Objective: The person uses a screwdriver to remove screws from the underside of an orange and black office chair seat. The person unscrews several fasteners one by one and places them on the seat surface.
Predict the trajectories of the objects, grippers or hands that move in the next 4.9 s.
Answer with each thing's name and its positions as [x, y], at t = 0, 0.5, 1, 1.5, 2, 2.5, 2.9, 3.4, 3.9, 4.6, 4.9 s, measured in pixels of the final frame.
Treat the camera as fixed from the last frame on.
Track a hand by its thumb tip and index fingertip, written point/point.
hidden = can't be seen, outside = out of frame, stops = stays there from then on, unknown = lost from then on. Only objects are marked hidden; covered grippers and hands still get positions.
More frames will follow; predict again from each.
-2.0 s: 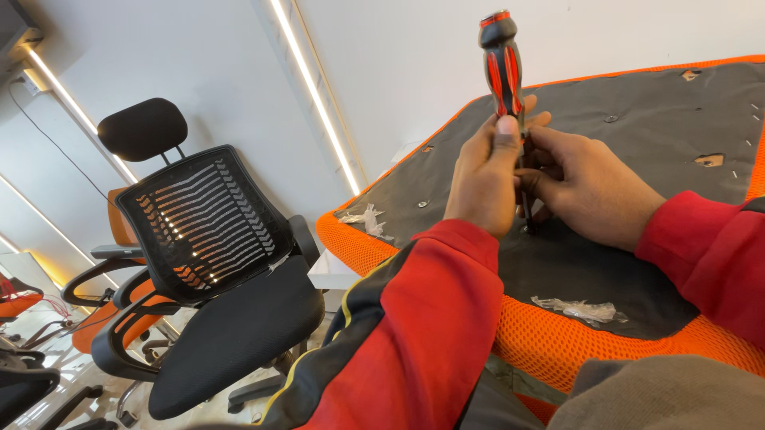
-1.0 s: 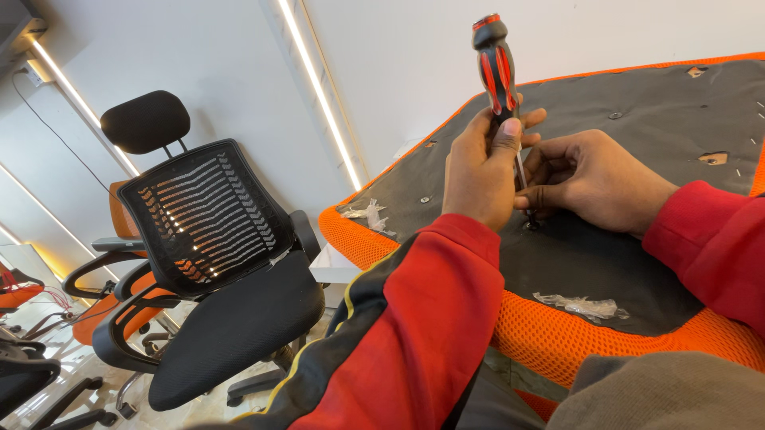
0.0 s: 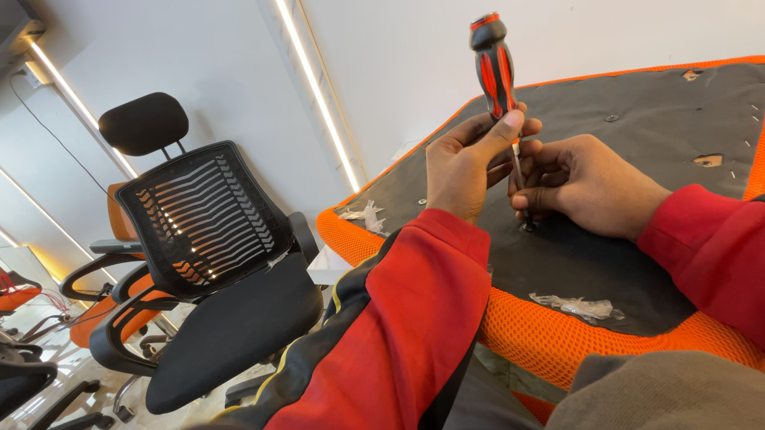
red and black screwdriver: [504, 110] [514, 119] [490, 26] [485, 31] [516, 111] [526, 102] [527, 101] [525, 98] [537, 94] [517, 99] [544, 94]
left hand: [507, 114]/[519, 110] outside/[540, 29] outside/[512, 52] [500, 12]/[522, 34] [543, 52]/[497, 54] [500, 212]/[491, 178] [506, 210]/[496, 174] stops
right hand: [515, 197]/[511, 193] [517, 200]/[526, 198] [521, 197]/[501, 183] [520, 193]/[500, 181] [516, 202]/[520, 196] [522, 186]/[514, 181] [523, 177]/[513, 170] [527, 182]/[506, 165] [536, 170]/[507, 147] [522, 182]/[514, 172] [530, 175]/[515, 167]

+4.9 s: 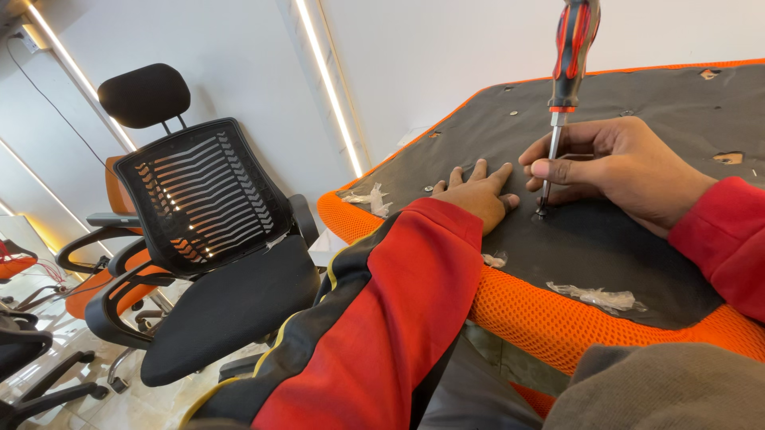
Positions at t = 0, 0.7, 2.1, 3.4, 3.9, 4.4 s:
red and black screwdriver: [565, 84] [565, 83] [553, 80] [524, 84] [549, 78] [533, 77]

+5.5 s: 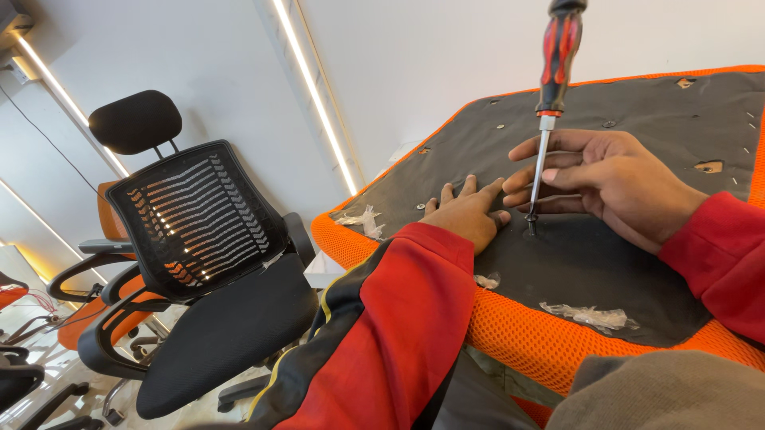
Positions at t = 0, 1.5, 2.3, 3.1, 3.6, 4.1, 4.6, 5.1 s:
red and black screwdriver: [553, 90] [640, 134] [500, 114] [477, 136] [479, 142] [480, 142] [477, 145] [481, 148]
left hand: [508, 216]/[500, 178] [527, 159]/[503, 158] [464, 165]/[478, 172] [446, 179]/[461, 184] [444, 185]/[462, 189] stops
right hand: [545, 171]/[517, 158] [543, 162]/[534, 171] [514, 210]/[524, 197] [513, 232]/[492, 200] [523, 234]/[515, 204] [510, 229]/[484, 199] [514, 232]/[504, 203] [518, 234]/[517, 212]

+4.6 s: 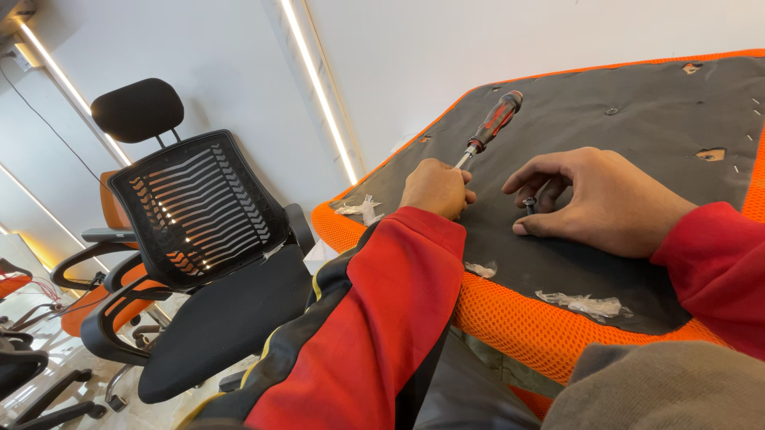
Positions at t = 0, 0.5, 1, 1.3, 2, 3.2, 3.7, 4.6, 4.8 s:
red and black screwdriver: [483, 136] [487, 139] [488, 139] [489, 141] [498, 143] stops
black screw: [530, 205] [529, 204] [531, 204] [532, 204] [531, 212] [530, 205] [531, 208] [520, 245] [517, 208]
right hand: [519, 223]/[510, 194] [524, 225]/[523, 203] [522, 223]/[513, 198] [525, 220]/[519, 198] [524, 222]/[496, 187] [527, 227]/[514, 175] [531, 222]/[492, 167] [525, 244]/[501, 242] [534, 220]/[532, 209]

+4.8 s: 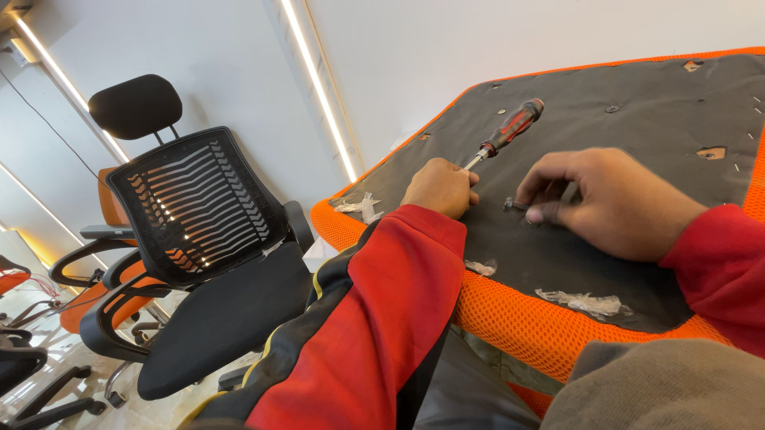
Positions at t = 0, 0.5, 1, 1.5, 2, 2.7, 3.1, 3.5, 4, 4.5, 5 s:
red and black screwdriver: [498, 140] [519, 146] [515, 88] [572, 131] [588, 125] [546, 106] [532, 118] [545, 143] [464, 64] [489, 115] [510, 111]
black screw: [515, 205] [605, 164] [531, 141] hidden hidden [614, 140] [607, 145] [587, 132] [570, 100] [586, 128] [596, 121]
orange and black chair seat: [586, 188] [586, 188] [550, 187] [532, 177] [543, 165] [584, 140] [588, 153] [566, 143] [525, 86] stops
left hand: [462, 175]/[474, 183] [470, 176]/[479, 186] [470, 126]/[482, 136] [551, 210]/[555, 195] [559, 209]/[557, 199] [487, 147]/[495, 161] [477, 153]/[486, 171] [488, 180]/[494, 189] [431, 106]/[436, 120] [444, 150]/[442, 142] [467, 136]/[468, 141]
right hand: [532, 218]/[530, 207] [623, 184]/[618, 169] [534, 151]/[534, 153] [568, 157]/[567, 135] [590, 157]/[594, 136] [613, 152]/[612, 146] [608, 160]/[597, 151] [587, 144]/[586, 135] [566, 89]/[566, 90] [578, 120]/[580, 120] [587, 112]/[587, 113]

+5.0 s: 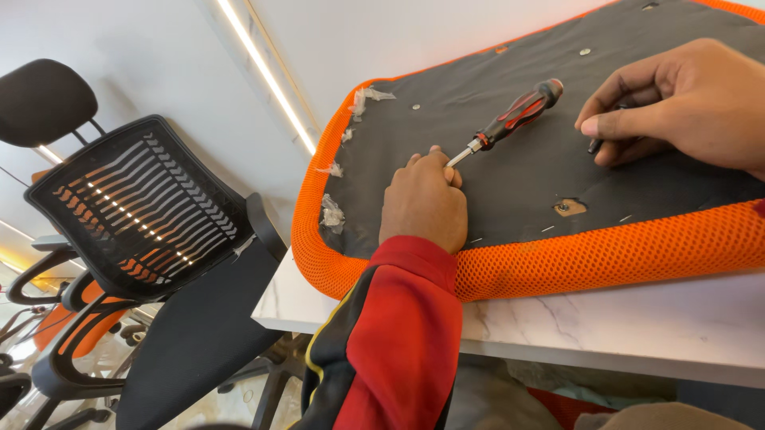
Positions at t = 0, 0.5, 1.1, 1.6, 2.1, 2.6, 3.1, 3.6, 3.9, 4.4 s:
red and black screwdriver: [494, 133] [482, 191] [486, 209] [479, 214] [464, 214] [474, 182] [472, 158] [410, 59] [413, 73] [344, 107]
black screw: [601, 136] [667, 223] [601, 224] [682, 295] [586, 261] [555, 231] [545, 250] [555, 242] [539, 251] [547, 240]
left hand: [444, 169]/[446, 171] [406, 265]/[420, 274] [422, 260]/[431, 244] [400, 301]/[420, 300] [404, 265]/[410, 266] [416, 233]/[420, 241] [417, 196]/[428, 208] [422, 148]/[439, 153] [433, 163]/[443, 163] [432, 154]/[447, 152]
right hand: [590, 126]/[587, 124] [635, 209]/[639, 197] [584, 219]/[584, 218] [628, 278]/[648, 259] [569, 266]/[576, 251] [562, 227]/[540, 219] [560, 255]/[540, 237] [571, 258]/[529, 225] [548, 264]/[526, 227] [547, 259]/[546, 222]

